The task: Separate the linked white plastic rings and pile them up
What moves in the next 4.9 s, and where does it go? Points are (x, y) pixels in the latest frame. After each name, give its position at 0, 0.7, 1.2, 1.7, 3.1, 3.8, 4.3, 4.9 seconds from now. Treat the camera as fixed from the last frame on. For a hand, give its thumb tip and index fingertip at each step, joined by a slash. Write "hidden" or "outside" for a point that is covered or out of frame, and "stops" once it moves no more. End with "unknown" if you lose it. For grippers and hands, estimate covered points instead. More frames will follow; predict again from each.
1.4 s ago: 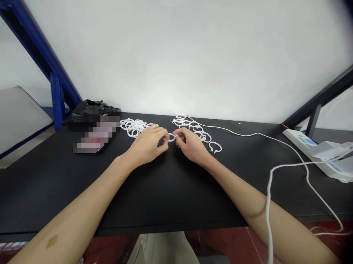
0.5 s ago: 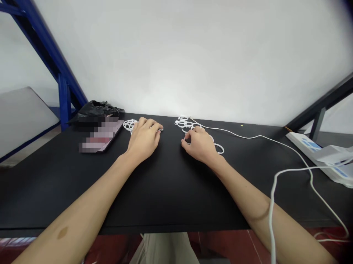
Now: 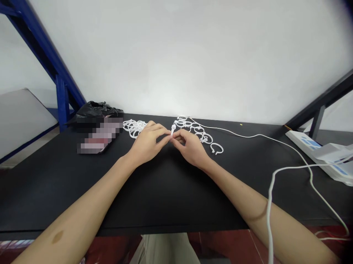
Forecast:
white plastic ring: (173, 132) (172, 141) (172, 136) hidden hidden hidden hidden hidden
white plastic ring: hidden hidden hidden (183, 134) (173, 137) hidden hidden hidden
white plastic ring: hidden hidden hidden hidden hidden (179, 123) (185, 134) (184, 141)
left hand: (171, 136)/(172, 136) (171, 145)/(169, 147) (172, 141)/(171, 145) (160, 135)/(162, 130) (172, 144)/(171, 147) (158, 136)/(157, 136) (165, 136)/(166, 134) (169, 140)/(168, 142)
right hand: (172, 139)/(171, 140) (173, 135)/(173, 137) (176, 130)/(178, 136) (182, 138)/(183, 139) (173, 133)/(178, 138) (176, 125)/(180, 119) (182, 138)/(182, 134) (184, 144)/(179, 136)

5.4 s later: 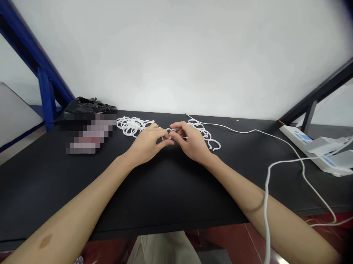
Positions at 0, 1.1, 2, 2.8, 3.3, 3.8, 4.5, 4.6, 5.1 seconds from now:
white plastic ring: hidden hidden (188, 126) (190, 127) (190, 126) (189, 133) (171, 130) (174, 132) (173, 133)
left hand: (174, 141)/(168, 144) (155, 125)/(148, 128) (154, 135)/(145, 123) (145, 126)/(138, 116) (150, 130)/(150, 122) (160, 130)/(161, 131) (173, 137)/(169, 146) (173, 138)/(169, 147) (172, 136)/(172, 139)
right hand: (171, 134)/(170, 131) (184, 132)/(191, 135) (192, 126)/(191, 125) (195, 121)/(193, 121) (198, 120)/(193, 119) (192, 125)/(188, 125) (173, 129)/(171, 128) (172, 130)/(171, 125) (177, 125)/(175, 129)

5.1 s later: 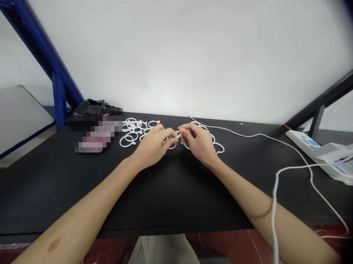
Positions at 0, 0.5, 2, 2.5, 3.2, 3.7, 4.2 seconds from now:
left hand: (176, 137)/(176, 140) (161, 131)/(159, 129) (161, 132)/(154, 137) (158, 131)/(152, 140) (164, 139)/(154, 138) (163, 133)/(156, 137) (164, 132)/(164, 128)
right hand: (181, 127)/(178, 130) (182, 138)/(182, 139) (193, 134)/(194, 134) (188, 135)/(187, 136) (183, 137)/(183, 137) (179, 134)/(179, 137) (186, 130)/(187, 125)

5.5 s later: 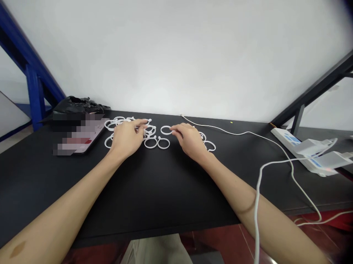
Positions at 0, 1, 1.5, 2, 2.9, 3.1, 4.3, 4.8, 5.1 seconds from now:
white plastic ring: (167, 130) (188, 129) (163, 132) (163, 134) hidden hidden hidden hidden hidden
white plastic ring: hidden hidden hidden hidden (189, 138) (185, 137) (163, 138) hidden hidden
white plastic ring: hidden hidden hidden hidden hidden hidden hidden (186, 138) (178, 137)
left hand: (142, 127)/(147, 123) (145, 133)/(144, 137) (159, 130)/(160, 130) (162, 134)/(165, 130) (134, 127)/(128, 121) (135, 127)/(129, 118) (166, 143)/(167, 135) (144, 125)/(137, 116) (155, 131)/(156, 122)
right hand: (174, 132)/(170, 131) (185, 132)/(191, 130) (162, 139)/(167, 132) (167, 131)/(167, 135) (191, 133)/(190, 134) (188, 132)/(187, 133) (165, 133)/(166, 138) (185, 130)/(190, 126) (182, 132)/(181, 135)

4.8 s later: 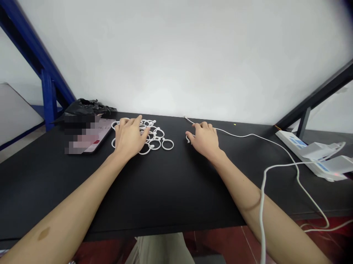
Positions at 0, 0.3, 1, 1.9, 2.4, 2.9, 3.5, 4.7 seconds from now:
white plastic ring: (189, 139) (181, 138) (168, 135) (171, 137) hidden hidden hidden hidden
white plastic ring: (212, 149) (212, 149) (212, 149) (212, 149) (194, 140) (172, 130) (170, 134) hidden
left hand: (148, 126)/(142, 118) (159, 132)/(160, 123) (170, 139)/(168, 144) (172, 141)/(170, 145) (151, 124)/(152, 126) (164, 136)/(170, 126) (169, 140)/(171, 133) (163, 134)/(161, 124)
right hand: (188, 131)/(193, 127) (185, 133)/(185, 136) (167, 137)/(167, 130) (174, 129)/(174, 134) (193, 138)/(199, 137) (175, 136)/(169, 138) (173, 137)/(164, 132) (171, 139)/(167, 130)

